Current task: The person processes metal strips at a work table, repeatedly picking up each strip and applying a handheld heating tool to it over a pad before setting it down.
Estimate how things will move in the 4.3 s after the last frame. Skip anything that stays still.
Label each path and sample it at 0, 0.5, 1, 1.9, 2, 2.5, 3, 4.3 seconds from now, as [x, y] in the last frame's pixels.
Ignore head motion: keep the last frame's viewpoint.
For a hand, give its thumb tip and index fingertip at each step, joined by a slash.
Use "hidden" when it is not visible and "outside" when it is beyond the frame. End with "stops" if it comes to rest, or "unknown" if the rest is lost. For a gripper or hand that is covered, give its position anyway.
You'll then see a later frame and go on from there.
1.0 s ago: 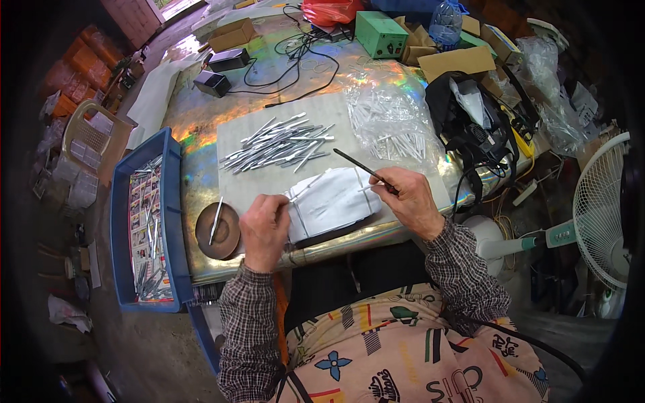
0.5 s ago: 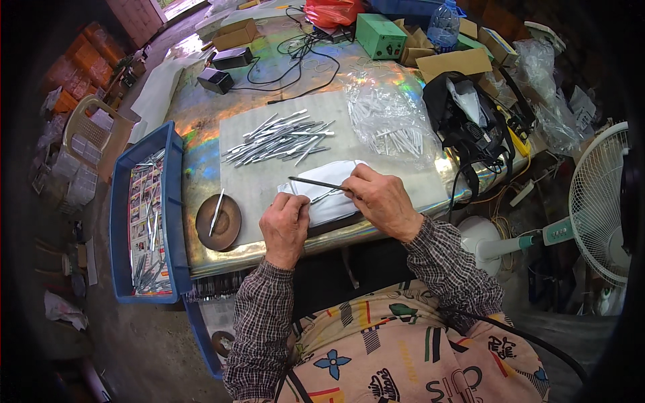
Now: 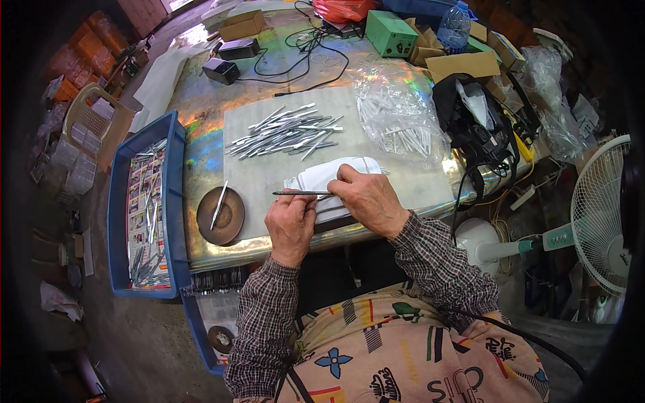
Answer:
dark slender hand tool: [305, 192] [304, 192] [303, 192] [369, 143] [403, 141] [371, 153] [370, 160] [322, 173]
thin silver metal strip: [322, 198] [323, 199] [322, 198] [328, 196] [335, 192] [332, 195] [334, 198] hidden
right hand: [341, 191]/[337, 190] [339, 193]/[338, 191] [338, 192]/[337, 190] [341, 169]/[351, 167] [353, 157]/[364, 152] [346, 172]/[356, 169] [350, 173]/[362, 165] [311, 192]/[320, 182]

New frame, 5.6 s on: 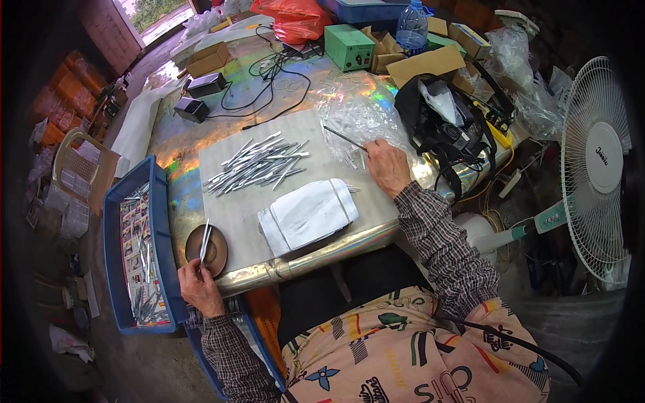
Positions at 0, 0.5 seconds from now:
left hand: [200, 265]/[198, 262] [245, 212]/[242, 209]

